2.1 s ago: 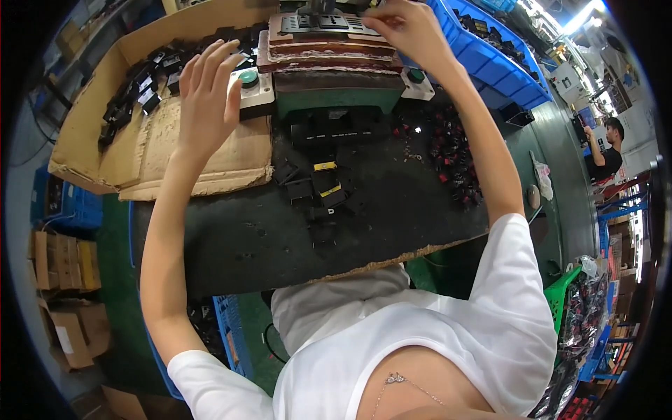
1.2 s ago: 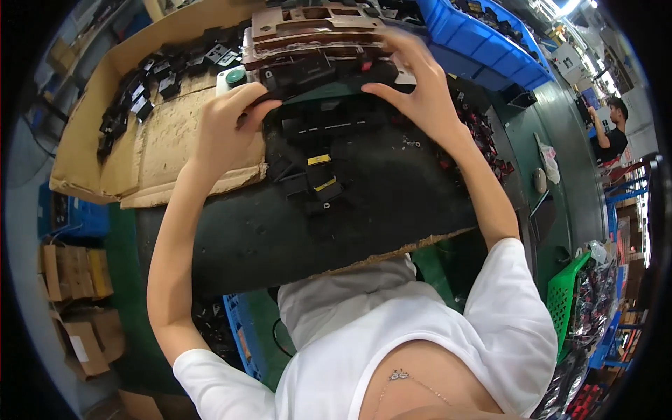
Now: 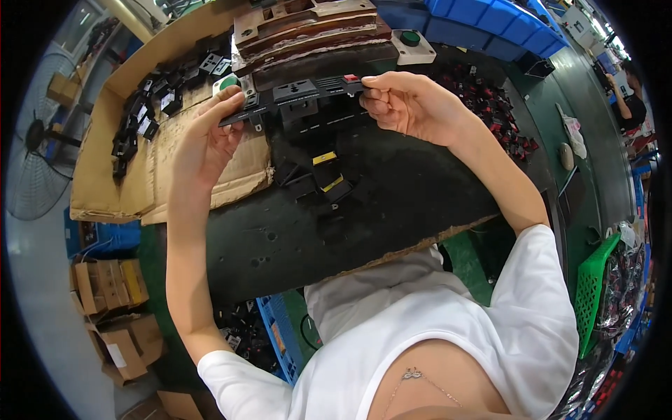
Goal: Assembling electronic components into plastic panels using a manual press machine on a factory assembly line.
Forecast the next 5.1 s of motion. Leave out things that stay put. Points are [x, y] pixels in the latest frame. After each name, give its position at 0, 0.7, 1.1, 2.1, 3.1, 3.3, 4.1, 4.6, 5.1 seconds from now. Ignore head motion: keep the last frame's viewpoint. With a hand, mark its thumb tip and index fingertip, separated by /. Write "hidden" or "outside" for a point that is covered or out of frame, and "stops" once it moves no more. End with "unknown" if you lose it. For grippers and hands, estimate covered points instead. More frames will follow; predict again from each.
black plastic panel with socket and red switch: [296, 96] [264, 96] [111, 206] hidden hidden hidden hidden hidden hidden
black slotted plastic panel: [323, 115] [323, 115] [323, 115] [330, 104] [304, 8] stops
black square power socket: hidden hidden hidden [144, 128] [139, 95] [156, 70] outside [292, 1] [295, 3]
red rocker switch: hidden hidden hidden hidden hidden hidden [435, 101] [424, 85] [427, 82]
left hand: [230, 98]/[237, 88] [270, 103]/[290, 124] [118, 207]/[136, 205] [158, 129]/[142, 121] [124, 88]/[142, 82] [155, 65]/[160, 62] [286, 5]/outside [290, 3]/outside [328, 30]/[330, 6]
right hand: [368, 75]/[384, 94] [350, 107]/[354, 123] [364, 117]/[357, 101] [350, 109]/[346, 99] [410, 13]/[398, 2] [444, 46]/[444, 45] [429, 117]/[429, 105] [436, 96]/[409, 63] [430, 84]/[415, 75]

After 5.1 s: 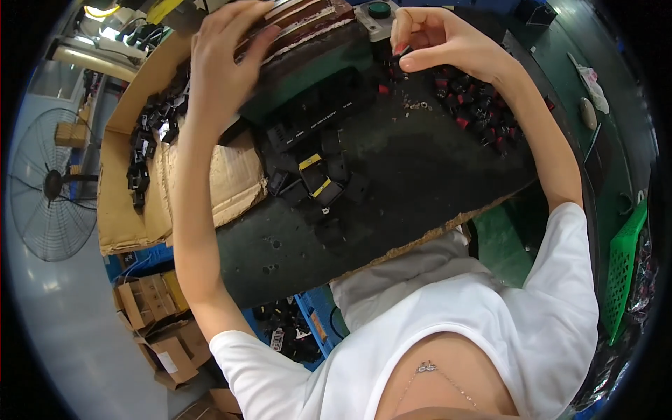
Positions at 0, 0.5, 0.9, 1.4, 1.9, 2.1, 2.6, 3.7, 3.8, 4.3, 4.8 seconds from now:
red rocker switch: [402, 55] [394, 61] [384, 44] [380, 58] [364, 33] outside outside outside outside outside hidden
small black USB module: hidden hidden [214, 49] [222, 30] [222, 25] [224, 25] [229, 25] [225, 32] stops
left hand: [276, 32]/[269, 8] [354, 211]/[364, 177] [220, 66]/[206, 42] [210, 32]/[210, 21] [208, 34]/[209, 25] [213, 31]/[212, 21] [218, 31]/[217, 20] [208, 103]/[201, 101] [210, 103]/[203, 100] [193, 109]/[185, 101] [228, 123]/[223, 112]
right hand: [402, 58]/[385, 50] [390, 61]/[383, 58] [390, 37]/[366, 37] [388, 50]/[365, 51] [371, 33]/[354, 20] outside outside [395, 15]/[390, 9] [393, 16]/[387, 8] [396, 13]/[396, 8] [264, 14]/[260, 0]

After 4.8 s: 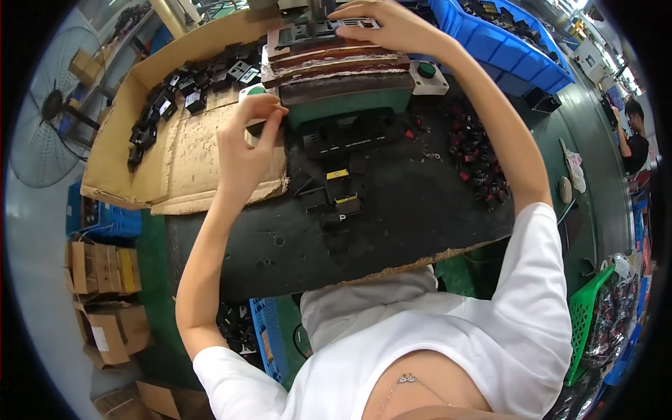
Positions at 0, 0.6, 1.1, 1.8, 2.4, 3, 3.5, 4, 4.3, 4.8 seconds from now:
black slotted plastic panel: [328, 30] [317, 62] [327, 117] [326, 121] [340, 130] [317, 133] [290, 126] [84, 282] hidden hidden
black slotted plastic panel: [352, 132] [352, 132] [352, 132] [352, 132] [352, 132] [352, 132] [352, 132] [352, 132] [337, 122] [332, 130]
black square power socket: [323, 29] [325, 67] [326, 107] [322, 112] [342, 122] [315, 127] [289, 121] [80, 284] hidden hidden
red rocker switch: hidden hidden [375, 100] [373, 103] [395, 112] [369, 131] [352, 127] [62, 258] hidden hidden
small black USB module: [295, 34] [279, 72] [286, 122] [278, 126] [299, 134] [277, 123] [244, 118] hidden hidden hidden
left hand: [275, 114]/[275, 103] [277, 111]/[287, 109] [294, 142]/[287, 134] [281, 140]/[277, 132] [275, 122]/[298, 147] [317, 135]/[337, 163] [297, 135]/[311, 148] [95, 301]/[106, 265] [109, 289]/[112, 274] outside
right hand: [340, 36]/[336, 23] [325, 88]/[299, 63] [383, 108]/[381, 91] [381, 119]/[382, 104] [397, 97]/[391, 114] [380, 113]/[387, 127] [382, 109]/[370, 132] [366, 147]/[363, 132] [363, 135]/[361, 124] [354, 136]/[347, 126]

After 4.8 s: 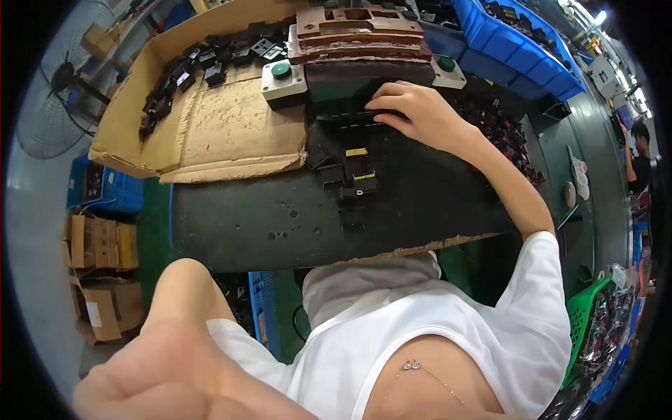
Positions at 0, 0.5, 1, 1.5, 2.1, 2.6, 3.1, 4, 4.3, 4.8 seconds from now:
black slotted plastic panel: [362, 108] [360, 4] [362, 18] [369, 16] stops
black square power socket: hidden hidden [262, 47] [274, 43] [273, 4] [358, 6] [348, 11] [366, 12] stops
red rocker switch: hidden hidden hidden hidden hidden [473, 100] [470, 81] [456, 79] stops
small black USB module with yellow label: [357, 157] [357, 157] [357, 157] [357, 157] [357, 157] [357, 157] [357, 157] hidden hidden [372, 91]
left hand: [247, 385]/[208, 411] [262, 36]/[264, 32] [263, 58]/[265, 33] [275, 53]/[276, 33] [263, 11]/outside [352, 10]/outside [354, 15]/[362, 1] [381, 188]/[386, 162] [368, 181]/[379, 167] [367, 102]/[384, 79]
right hand: [383, 117]/[377, 107] [386, 23]/[375, 9] [384, 22]/[383, 16] [464, 76]/[461, 66] [470, 109]/[470, 99] [476, 106]/[476, 95] [482, 95]/[474, 80] [465, 84]/[461, 74] stops

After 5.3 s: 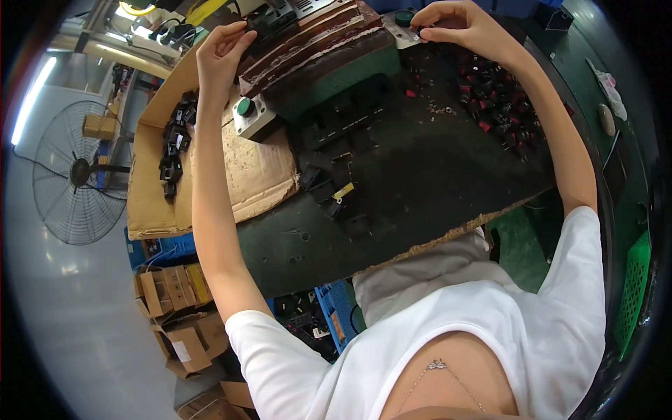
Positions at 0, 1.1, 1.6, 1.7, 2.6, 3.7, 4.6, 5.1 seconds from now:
black slotted plastic panel: [290, 13] [290, 13] [290, 13] [290, 13] [290, 13] [290, 13] [255, 32] [319, 111]
black square power socket: [281, 16] [281, 16] [281, 16] [281, 16] [281, 16] [281, 16] [249, 39] [309, 105]
red rocker switch: [418, 31] [385, 21] outside outside outside outside [358, 36] [380, 74]
small black USB module with yellow label: [257, 25] [258, 34] [258, 34] [258, 34] [258, 34] [258, 34] [230, 54] [281, 130]
left hand: [249, 34]/[246, 23] [249, 123]/[245, 106] [254, 128]/[239, 103] [256, 130]/[239, 105] [255, 124]/[241, 108] [244, 125]/[229, 107] [234, 116]/[243, 113] [290, 148]/[271, 151]
right hand: [423, 33]/[416, 25] [389, 30]/[362, 2] outside outside [408, 9]/[422, 7] [401, 13]/[421, 13] [274, 46]/[251, 22] [366, 96]/[351, 59]

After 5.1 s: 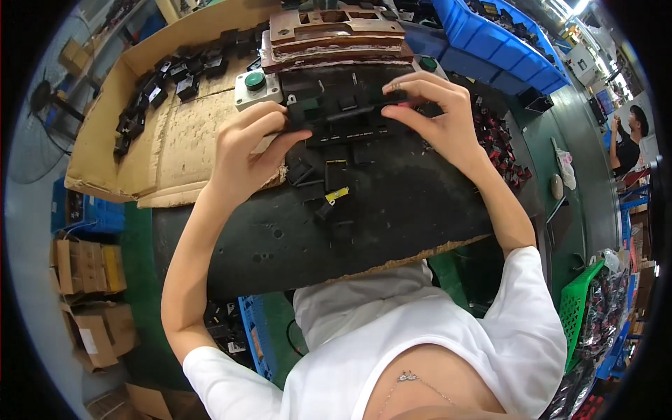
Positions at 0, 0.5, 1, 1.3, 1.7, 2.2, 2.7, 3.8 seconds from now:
black slotted plastic panel: [346, 109] [341, 116] [335, 115] [334, 123] [343, 114] [331, 99] [316, 122] hidden
black slotted plastic panel: [354, 133] [354, 133] [354, 133] hidden hidden hidden hidden [357, 120]
black square power socket: [342, 100] [335, 107] [333, 106] [332, 115] [340, 108] [330, 93] [313, 116] hidden
red rocker switch: [399, 101] [392, 100] [387, 102] [386, 111] [390, 106] [381, 102] [370, 123] hidden
small black USB module with yellow label: [297, 113] [284, 121] [279, 118] [284, 121] [294, 114] [286, 87] [267, 115] hidden
left hand: [301, 134]/[283, 129] [287, 135]/[273, 131] [285, 133]/[271, 127] [282, 117]/[279, 131] [259, 100]/[282, 125] [299, 122]/[330, 121] [320, 134]/[331, 140] [107, 300]/[102, 280]
right hand: [388, 113]/[393, 79] [385, 118]/[392, 94] [384, 118]/[393, 100] [390, 95]/[391, 126] [386, 92]/[404, 122] [395, 85]/[379, 114] [384, 105]/[376, 137] [375, 127]/[368, 116]

